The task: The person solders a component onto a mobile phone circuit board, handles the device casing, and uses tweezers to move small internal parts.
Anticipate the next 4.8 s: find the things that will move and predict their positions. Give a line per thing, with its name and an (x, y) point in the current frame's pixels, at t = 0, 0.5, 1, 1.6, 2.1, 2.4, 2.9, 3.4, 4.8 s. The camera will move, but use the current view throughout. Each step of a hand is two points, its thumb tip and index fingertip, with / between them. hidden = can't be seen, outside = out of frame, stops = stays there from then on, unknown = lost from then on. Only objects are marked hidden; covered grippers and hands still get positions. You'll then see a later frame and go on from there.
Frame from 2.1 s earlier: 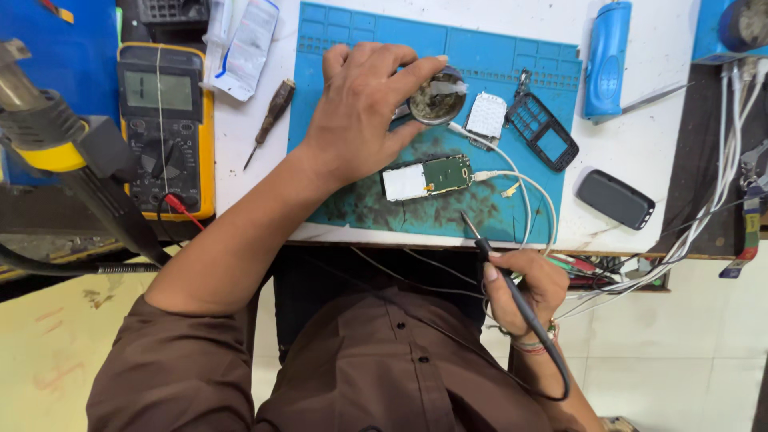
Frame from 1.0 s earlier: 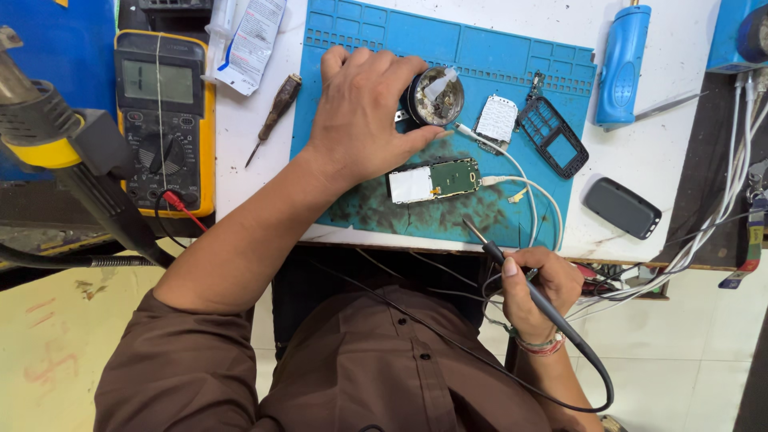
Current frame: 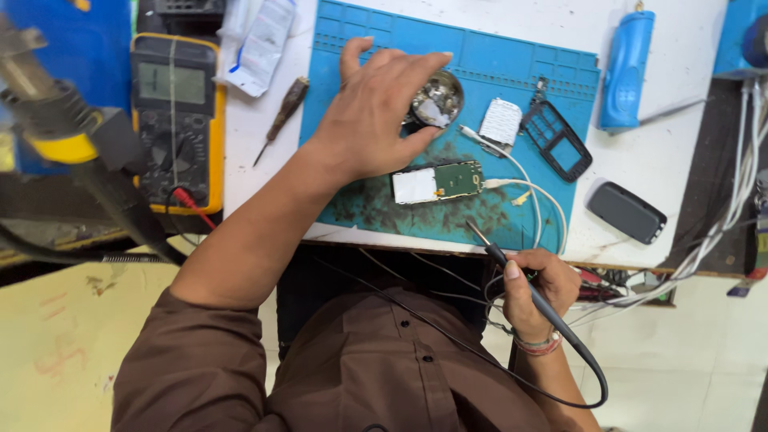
soldering iron: (526, 286) (499, 288) (513, 285) (511, 297) (508, 302) (647, 257) (759, 70) (512, 142) (504, 267)
round metal tin with white scraps: (437, 98) (417, 82) (394, 63) stops
round tin of flux paste: (760, 43) (760, 43) (760, 43) (760, 43) (760, 43) (760, 43) (625, 67) (488, 92) (442, 78)
left hand: (435, 132)/(440, 55) (419, 136)/(393, 63) (249, 251)/(229, 245) (420, 223)/(412, 169) (421, 226)/(419, 168) (423, 226)/(420, 168) (424, 228)/(416, 165) (424, 223)/(417, 165) (418, 210)/(414, 160)
right hand: (511, 261)/(513, 257) (486, 277)/(492, 268) (501, 261)/(504, 255) (496, 272)/(499, 267) (494, 280)/(497, 275) (656, 210)/(644, 195) (751, 65)/(757, 53) (499, 134)/(496, 130) (492, 243)/(504, 234)

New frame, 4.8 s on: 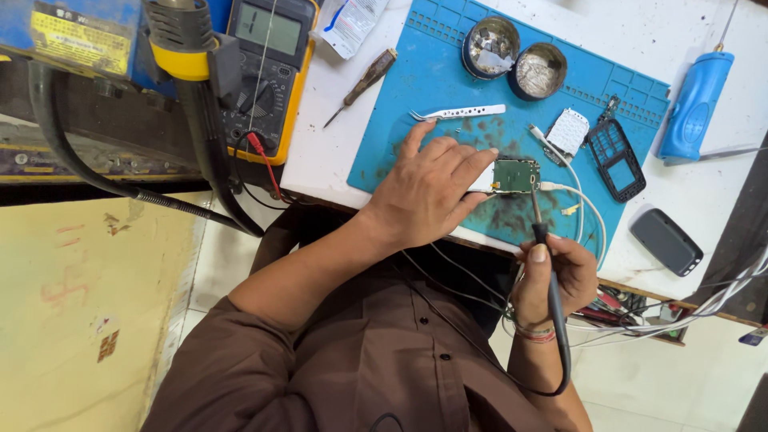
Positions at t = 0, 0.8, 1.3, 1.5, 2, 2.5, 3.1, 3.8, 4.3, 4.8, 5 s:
soldering iron: (550, 271) (539, 276) (534, 273) (533, 276) (524, 271) (525, 268) (537, 270) (532, 275) (517, 272) stops
left hand: (482, 201)/(491, 150) (483, 206)/(491, 152) (481, 205)/(490, 154) (481, 206)/(491, 155) (481, 209)/(492, 184) (478, 206)/(486, 190) stops
right hand: (542, 247)/(554, 239) (529, 251)/(542, 250) (524, 247)/(535, 247) (520, 248)/(534, 246) (509, 241)/(522, 241) (508, 240)/(521, 240) (517, 241)/(527, 242) (513, 247)/(527, 246) (505, 247)/(515, 246) stops

